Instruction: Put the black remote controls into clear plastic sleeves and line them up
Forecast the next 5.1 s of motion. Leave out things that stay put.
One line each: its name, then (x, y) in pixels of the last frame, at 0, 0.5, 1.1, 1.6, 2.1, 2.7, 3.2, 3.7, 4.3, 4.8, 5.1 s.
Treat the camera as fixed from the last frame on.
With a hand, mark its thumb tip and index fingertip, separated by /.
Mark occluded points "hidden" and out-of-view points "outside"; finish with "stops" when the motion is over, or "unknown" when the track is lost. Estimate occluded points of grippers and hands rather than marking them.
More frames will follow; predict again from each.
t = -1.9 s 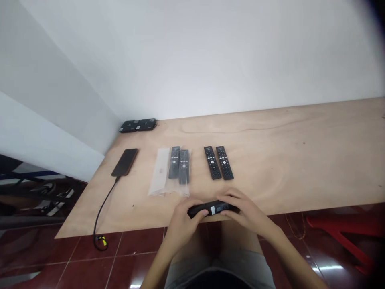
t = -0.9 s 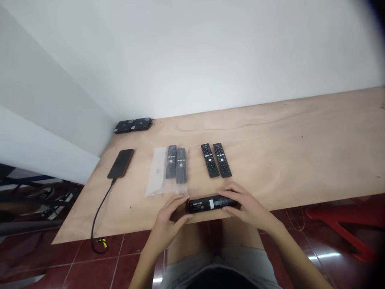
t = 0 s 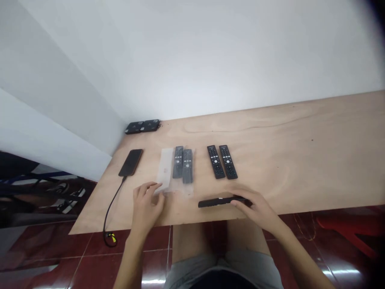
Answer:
black remote control: (224, 201) (229, 197) (242, 207) (245, 207) (260, 201) (252, 203) (257, 201) (260, 202) (257, 205) (252, 201) (251, 200)
clear plastic sleeve: (165, 170) (163, 171) (186, 199) (187, 211) (199, 210) (201, 204) (196, 205) (195, 203) (198, 204) stops
left hand: (160, 192)/(163, 187) (160, 191)/(162, 192) (209, 209)/(213, 205) (214, 210)/(215, 206) (224, 208)/(225, 210) (221, 208)/(226, 205) (221, 205)/(220, 206) (221, 204)/(217, 208) (218, 208)/(222, 212) stops
right hand: (233, 202)/(227, 192) (238, 203)/(231, 188) (255, 214)/(247, 198) (256, 214)/(247, 198) (271, 209)/(263, 194) (262, 211)/(254, 195) (267, 209)/(258, 195) (271, 210)/(262, 196) (269, 213)/(258, 197) (262, 208)/(251, 191) (260, 206)/(250, 190)

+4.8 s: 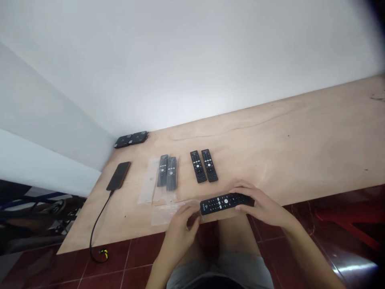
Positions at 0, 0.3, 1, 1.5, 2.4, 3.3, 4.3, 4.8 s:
black remote control: (227, 201) (227, 201) (222, 202) (211, 207) (196, 211) (205, 206) (180, 170) (182, 170)
clear plastic sleeve: (176, 213) (176, 212) (180, 208) (180, 217) (185, 216) (207, 206) (181, 173) (183, 174)
left hand: (198, 217)/(204, 212) (197, 215)/(204, 213) (205, 216)/(211, 206) (205, 217)/(206, 197) (193, 218)/(194, 197) (201, 208)/(209, 203) (180, 205)/(183, 191) (181, 207)/(183, 194)
right hand: (235, 207)/(227, 192) (235, 206)/(226, 191) (231, 208)/(222, 194) (218, 215)/(209, 199) (219, 201)/(211, 190) (234, 208)/(226, 203) (187, 202)/(176, 193) (199, 191)/(195, 181)

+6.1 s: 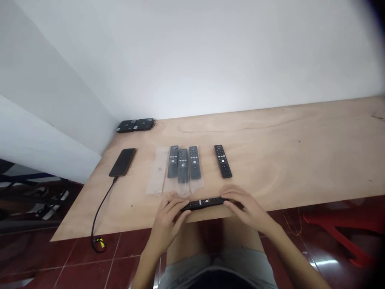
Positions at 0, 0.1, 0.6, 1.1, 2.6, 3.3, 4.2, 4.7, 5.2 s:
black remote control: (208, 203) (207, 202) (209, 203) (212, 204) (219, 201) (236, 202) (229, 202) (226, 201) (214, 202)
clear plastic sleeve: (158, 169) (158, 169) (158, 169) (158, 169) (160, 169) (172, 193) (181, 197) (181, 207) (186, 209)
left hand: (188, 211)/(191, 203) (189, 206)/(193, 200) (198, 203)/(198, 199) (202, 212)/(205, 197) (165, 196)/(171, 187) (200, 203)/(201, 201) (207, 209)/(214, 198) (205, 210)/(210, 191) (213, 210)/(217, 189)
right hand: (226, 203)/(220, 199) (227, 196)/(219, 192) (221, 208)/(216, 193) (222, 209)/(216, 196) (225, 202)/(219, 192) (243, 209)/(236, 193) (238, 208)/(231, 195) (235, 207)/(228, 195) (225, 209)/(217, 192)

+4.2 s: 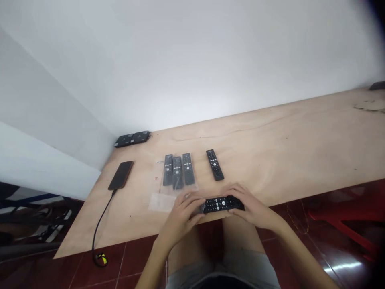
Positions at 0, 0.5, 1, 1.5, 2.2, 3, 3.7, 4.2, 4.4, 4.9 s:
black remote control: (221, 204) (219, 203) (208, 205) (196, 206) (209, 205) (221, 198) (198, 168) stops
black remote control: (215, 165) (215, 165) (215, 165) (215, 165) (215, 165) (215, 165) (215, 165) (214, 165) (218, 170) (218, 202)
clear plastic sleeve: (176, 204) (176, 213) (181, 214) (190, 209) (211, 204) (219, 197) (199, 171) stops
left hand: (201, 213)/(206, 201) (199, 214)/(202, 194) (208, 213)/(209, 192) (206, 209)/(210, 191) (213, 208)/(217, 190) (187, 193)/(190, 185) (187, 198)/(194, 187) (193, 201)/(199, 196) (190, 200)/(195, 194) (198, 213)/(198, 202)
right hand: (230, 209)/(222, 197) (226, 208)/(219, 196) (218, 211)/(209, 195) (221, 197)/(212, 188) (232, 191)/(224, 183) (233, 210)/(233, 207) (198, 188)/(194, 181) (213, 183)/(212, 172) (224, 184)/(223, 182) (235, 205)/(230, 208)

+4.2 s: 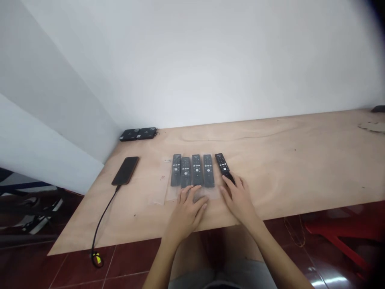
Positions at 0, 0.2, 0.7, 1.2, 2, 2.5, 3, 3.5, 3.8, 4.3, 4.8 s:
black remote control: (225, 169) (229, 175) (230, 208) (210, 208) (214, 212) (214, 213) (216, 214) (221, 211) (223, 206) (226, 211) (225, 210)
clear plastic sleeve with label: (161, 180) (161, 180) (161, 180) (161, 180) (161, 180) (161, 180) (161, 180) (163, 178) (156, 188) (170, 207) (169, 215)
left hand: (202, 205)/(208, 199) (199, 203)/(205, 197) (208, 217)/(210, 207) (193, 220)/(195, 214) (202, 212)/(205, 205) (194, 222)/(191, 209) (205, 221)/(208, 207) (164, 205)/(171, 193) (165, 211)/(168, 210) (197, 214)/(201, 207) (199, 220)/(205, 212)
right hand: (223, 188)/(223, 177) (235, 190)/(233, 187) (247, 213)/(242, 216) (230, 211)/(222, 214) (225, 216)/(218, 202) (226, 216)/(218, 202) (225, 218)/(217, 203) (229, 211)/(222, 203) (229, 205)/(222, 196) (233, 219)/(227, 205) (231, 215)/(225, 203)

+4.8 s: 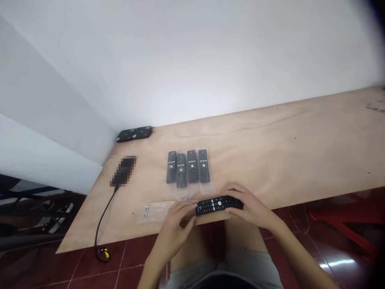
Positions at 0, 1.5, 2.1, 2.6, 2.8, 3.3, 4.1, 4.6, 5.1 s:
black remote control: (220, 204) (207, 205) (200, 204) (199, 203) (195, 207) (223, 200) (233, 176) (221, 168) (220, 165)
clear plastic sleeve with label: (165, 212) (181, 214) (191, 208) (191, 207) (192, 208) (225, 199) (233, 176) (222, 170) (221, 168)
left hand: (194, 215)/(200, 207) (206, 216)/(209, 192) (211, 203)/(217, 185) (210, 199)/(218, 181) (213, 198)/(221, 181) (219, 206)/(220, 192) (135, 167)/(122, 161) (130, 164)/(118, 160) (169, 162)/(163, 158)
right hand: (226, 209)/(220, 197) (217, 208)/(213, 190) (220, 196)/(216, 184) (216, 200)/(216, 189) (216, 195)/(215, 198) (243, 186)/(241, 178) (241, 184)/(241, 180) (224, 186)/(222, 174) (223, 184)/(222, 171)

